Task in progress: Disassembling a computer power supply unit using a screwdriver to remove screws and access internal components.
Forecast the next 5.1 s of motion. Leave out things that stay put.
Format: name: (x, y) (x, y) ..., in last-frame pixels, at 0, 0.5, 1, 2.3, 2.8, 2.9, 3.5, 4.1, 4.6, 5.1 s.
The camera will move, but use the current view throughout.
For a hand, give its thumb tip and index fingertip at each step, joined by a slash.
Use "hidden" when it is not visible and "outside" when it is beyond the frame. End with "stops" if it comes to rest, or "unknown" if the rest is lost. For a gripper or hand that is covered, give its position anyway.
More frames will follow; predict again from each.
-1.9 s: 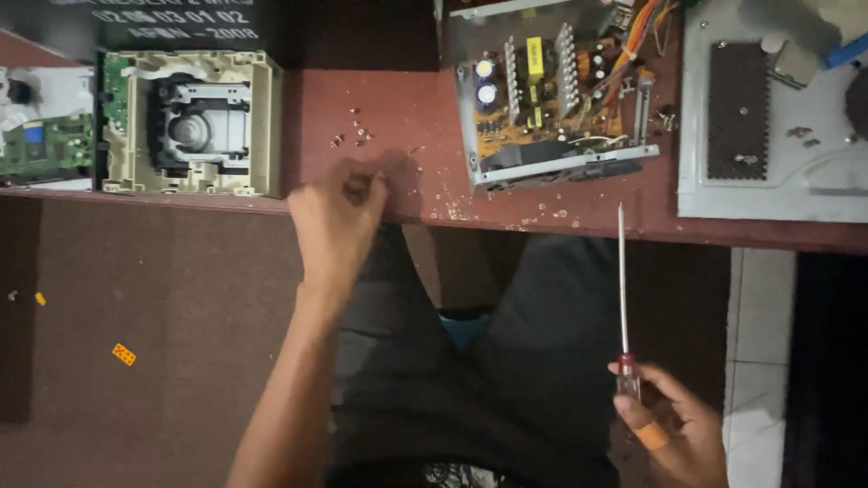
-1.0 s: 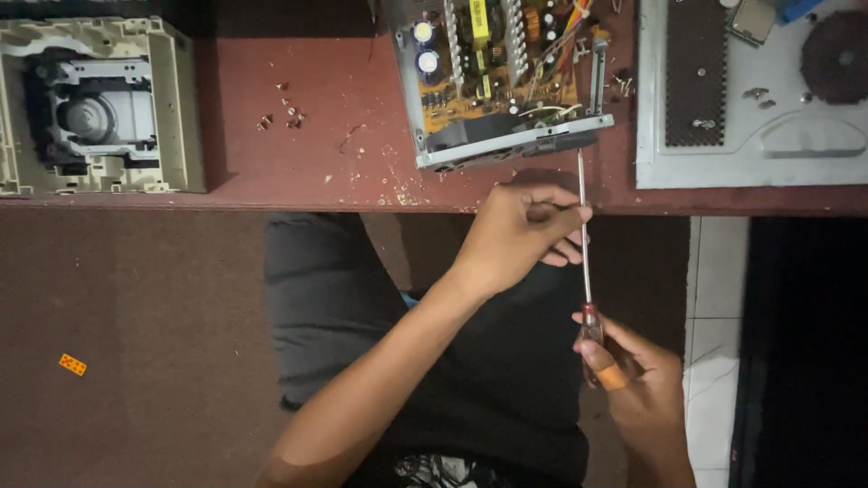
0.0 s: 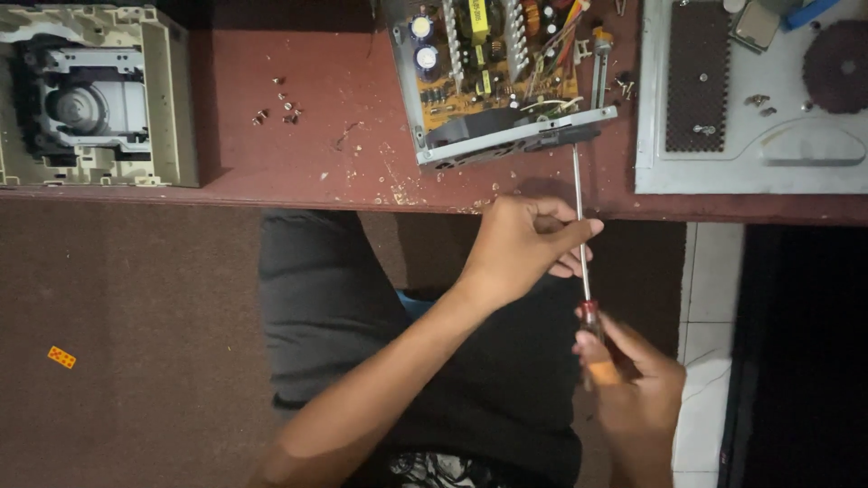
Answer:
long screwdriver with clear red handle: (585, 268) (592, 271) (591, 257) (586, 258) (589, 250) (599, 246) (597, 251) (600, 245) (590, 252) (596, 257)
open power supply unit: (499, 60) (499, 60) (499, 60) (496, 43) stops
left hand: (592, 228)/(588, 240) (584, 216)/(598, 227) (598, 191)/(573, 174) (557, 128)/(569, 114) (592, 128)/(598, 94) (607, 130)/(580, 107) (606, 121)/(596, 101) (601, 125)/(596, 102) (602, 129)/(605, 104) (604, 132)/(613, 97)
right hand: (584, 340)/(590, 311) (626, 350)/(563, 347) (598, 329)/(571, 326) (585, 308)/(581, 300) (587, 304)/(586, 287) (587, 299)/(606, 284) (603, 306)/(582, 299) (589, 301)/(606, 300) (593, 305)/(587, 291) (604, 310)/(583, 296)

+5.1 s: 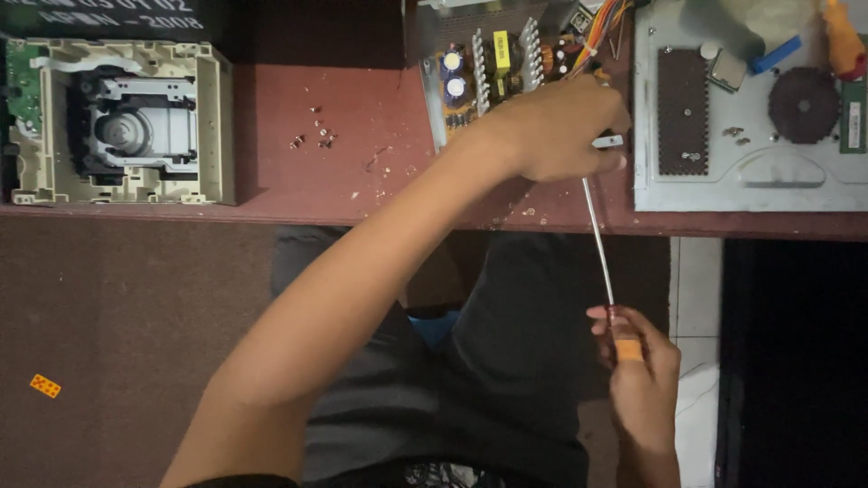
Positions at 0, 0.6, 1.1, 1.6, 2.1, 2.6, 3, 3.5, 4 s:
long screwdriver with clear red handle: (605, 274) (603, 271) (599, 274) (586, 280) (584, 277) (608, 302) (663, 285) (662, 292) (670, 282)
left hand: (612, 161)/(617, 131) (610, 161)/(618, 132) (612, 163)/(613, 133) (608, 158)/(610, 122) (603, 161)/(610, 131) (590, 243)/(594, 232) (577, 202)/(580, 187) (579, 191)/(585, 185) (583, 178)/(599, 174)
right hand: (615, 323)/(595, 310) (592, 318)/(598, 317) (604, 321)/(582, 316) (601, 320)/(570, 321) (591, 322)/(573, 316) (594, 350)/(587, 344) (631, 335)/(628, 331) (637, 342)/(632, 335) (644, 337)/(637, 334)

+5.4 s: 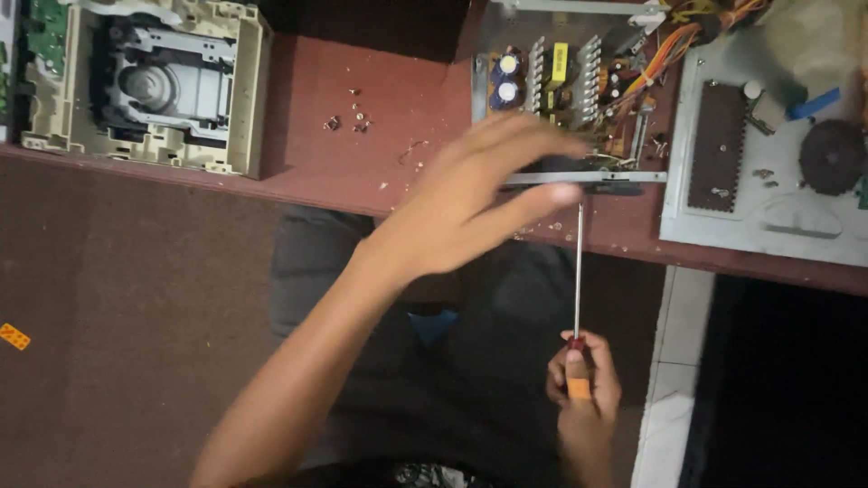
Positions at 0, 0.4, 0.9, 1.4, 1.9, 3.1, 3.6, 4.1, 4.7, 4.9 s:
long screwdriver with clear red handle: (578, 296) (584, 297) (581, 302) (588, 300) (580, 291) (571, 304) (594, 306) (560, 301) (577, 311) (577, 300)
open power supply unit: (571, 99) (574, 110) (572, 106) (572, 105) (576, 98) (590, 103) (579, 112) (571, 114) (565, 109) (565, 109)
left hand: (565, 200)/(577, 158) (652, 157)/(587, 196) (642, 168)/(588, 190) (637, 167)/(598, 188) (640, 170)/(606, 176) (646, 209)/(611, 188) (646, 207)/(606, 189) (639, 208)/(591, 189) (567, 296)/(556, 287) (577, 313)/(573, 312)
right hand: (573, 353)/(562, 337) (578, 353)/(563, 339) (594, 348)/(565, 342) (605, 346)/(570, 340) (577, 341)/(560, 326) (580, 345)/(565, 343) (600, 348)/(581, 339) (559, 351)/(551, 315) (554, 367)/(609, 327) (551, 364)/(601, 330)

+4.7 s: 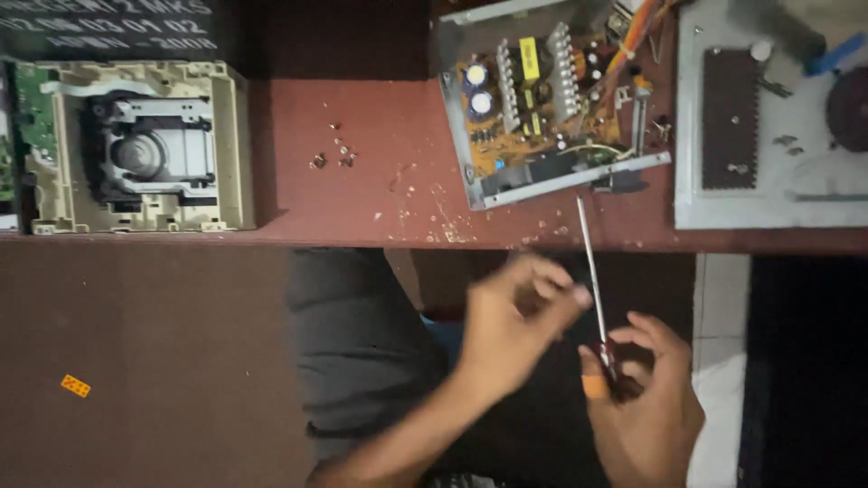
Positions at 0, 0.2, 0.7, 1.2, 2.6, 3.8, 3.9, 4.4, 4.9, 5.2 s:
long screwdriver with clear red handle: (598, 301) (595, 290) (569, 310) (562, 306) (583, 308) (548, 374) (535, 373) (558, 341) (603, 308) (599, 303)
left hand: (579, 295)/(567, 285) (597, 305)/(593, 304) (566, 298)/(578, 302) (560, 292)/(593, 302) (585, 312)/(589, 302) (492, 268)/(500, 250) (450, 263)/(458, 254) (354, 189)/(332, 185) (589, 274)/(594, 253) (590, 266)/(590, 246)
right hand: (582, 363)/(635, 314) (578, 361)/(626, 319) (568, 399)/(560, 360) (581, 403)/(565, 370) (572, 409)/(605, 367) (592, 472)/(576, 436) (587, 466)/(568, 439) (600, 430)/(580, 397) (631, 403)/(601, 376) (628, 391)/(594, 367)

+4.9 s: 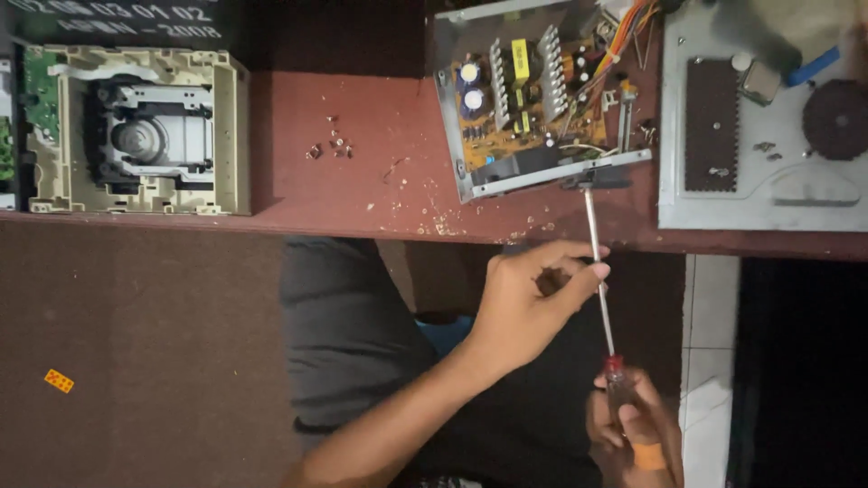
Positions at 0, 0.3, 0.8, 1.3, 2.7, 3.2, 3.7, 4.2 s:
long screwdriver with clear red handle: (605, 312) (603, 306) (606, 308) (589, 294) (622, 299) (608, 298) (619, 281) (602, 274)
open power supply unit: (540, 100) (540, 100) (540, 100) (540, 100) (555, 87) (555, 90) (573, 73) (577, 87)
left hand: (595, 276)/(600, 257) (596, 268)/(597, 249) (596, 264)/(599, 247) (556, 198)/(576, 135) (572, 182)/(588, 145) (568, 191)/(585, 153) (588, 187)/(593, 150) (596, 195)/(600, 161)
right hand: (627, 406)/(599, 379) (626, 393)/(593, 370) (630, 388)/(589, 373) (622, 368)/(595, 382) (604, 372)/(656, 370) (598, 362)/(609, 356) (622, 336)/(604, 333) (604, 332)/(586, 307)

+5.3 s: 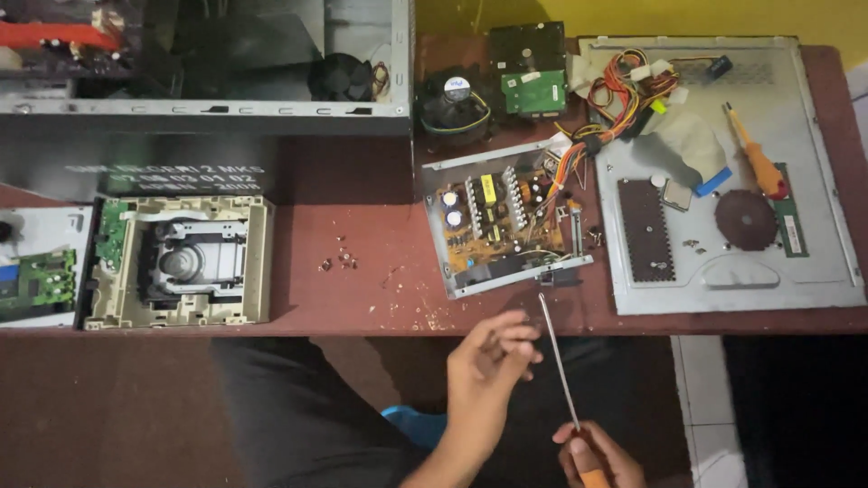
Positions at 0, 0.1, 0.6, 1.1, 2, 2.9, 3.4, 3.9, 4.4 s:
long screwdriver with clear red handle: (564, 381) (571, 383) (596, 406) (576, 397) (537, 380) (534, 389) (503, 396) (493, 416) (492, 413)
open power supply unit: (505, 217) (505, 217) (505, 217) (505, 217) (502, 221) (502, 228) (489, 226) stops
left hand: (525, 352)/(523, 319) (531, 338)/(532, 308) (527, 292)/(542, 289) (403, 343)/(397, 340) (462, 321)/(462, 289) (462, 319)/(470, 294) (498, 385)/(490, 383) (471, 382)/(500, 376) (474, 383)/(495, 385)
right hand: (575, 440)/(558, 438) (579, 446)/(564, 442) (591, 457)/(581, 451) unknown

